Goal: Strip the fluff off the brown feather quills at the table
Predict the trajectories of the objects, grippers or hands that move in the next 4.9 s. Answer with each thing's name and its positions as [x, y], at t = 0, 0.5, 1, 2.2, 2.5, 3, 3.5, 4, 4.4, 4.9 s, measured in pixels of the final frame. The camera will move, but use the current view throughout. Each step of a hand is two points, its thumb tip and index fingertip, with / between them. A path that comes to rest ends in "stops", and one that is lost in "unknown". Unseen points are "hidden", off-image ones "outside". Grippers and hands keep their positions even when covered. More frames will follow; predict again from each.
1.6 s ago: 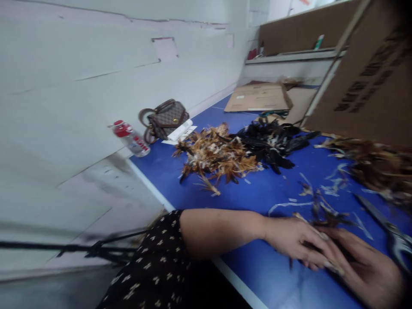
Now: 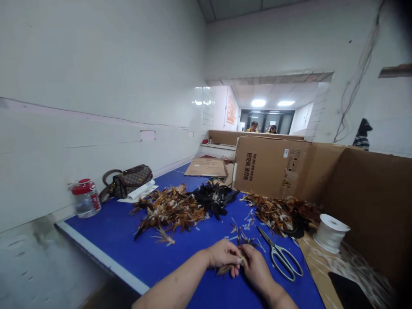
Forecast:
small brown feather bundle: [234, 264] [232, 262] [233, 261] [232, 259] [232, 259] [231, 259] [231, 257] [231, 255] [237, 252] [235, 251]
left hand: [243, 264]/[240, 266] [241, 259]/[240, 262] [239, 258]/[240, 261] [239, 256]/[239, 257] [240, 256]/[239, 257] [240, 256]/[238, 256] [241, 255]/[238, 256] [240, 254]/[238, 255] [215, 214]/[214, 219] [223, 240]/[224, 242]

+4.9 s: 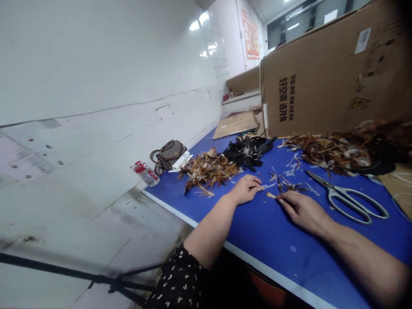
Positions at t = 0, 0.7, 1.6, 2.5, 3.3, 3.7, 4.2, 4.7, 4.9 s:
thin white string piece: [266, 187] [269, 187] [270, 191] [267, 193] [266, 198] [265, 204] [258, 206] [265, 207] [266, 200]
left hand: [262, 189]/[263, 191] [264, 183]/[267, 186] [270, 191]/[269, 192] [263, 191]/[265, 194] [267, 199]/[266, 202] [263, 205]/[265, 211] [264, 203]/[264, 206] [258, 213]/[258, 218] [257, 202]/[261, 208]
right hand: [279, 201]/[275, 203] [287, 196]/[278, 192] [282, 198]/[274, 181] [283, 197]/[273, 184] [283, 198]/[273, 187] [284, 199]/[272, 187] [283, 199]/[272, 190] [283, 200]/[272, 193] [284, 199]/[273, 188]

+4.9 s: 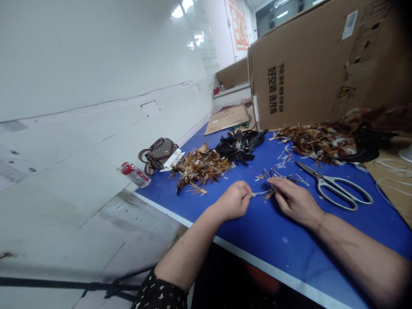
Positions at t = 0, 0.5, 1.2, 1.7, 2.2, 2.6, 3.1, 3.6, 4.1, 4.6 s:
small brown feather bundle: [271, 194] [278, 189] [298, 182] [294, 183] [293, 182] [290, 180] [295, 185] [297, 191] [295, 187] [292, 182]
thin white string piece: [258, 194] [272, 176] [302, 176] [299, 176] [297, 176] [293, 174] [298, 182] [297, 190] [298, 183] [292, 176]
left hand: [249, 196]/[253, 202] [265, 174]/[270, 178] [306, 174]/[304, 178] [303, 175]/[296, 169] [299, 172]/[291, 173] [297, 172]/[293, 176] [305, 180]/[298, 184] [303, 192]/[298, 195] [303, 178]/[301, 178] [295, 170]/[291, 175]
right hand: [276, 191]/[264, 182] [286, 182]/[282, 183] [311, 173]/[305, 166] [304, 179]/[297, 173] [304, 180]/[296, 174] [299, 184]/[297, 187] [301, 179]/[300, 186] [299, 182]/[304, 192] [295, 180]/[299, 190] [297, 182]/[295, 189]

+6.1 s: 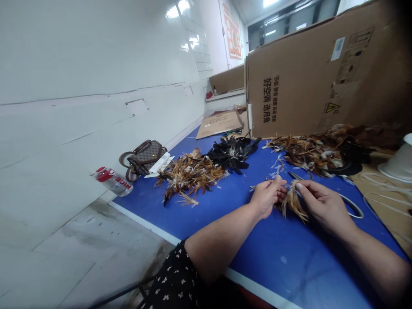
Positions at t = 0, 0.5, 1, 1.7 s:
left hand: [283, 176]/[288, 184] [295, 189]/[289, 192] [295, 188]/[287, 191] [294, 184]/[286, 188]

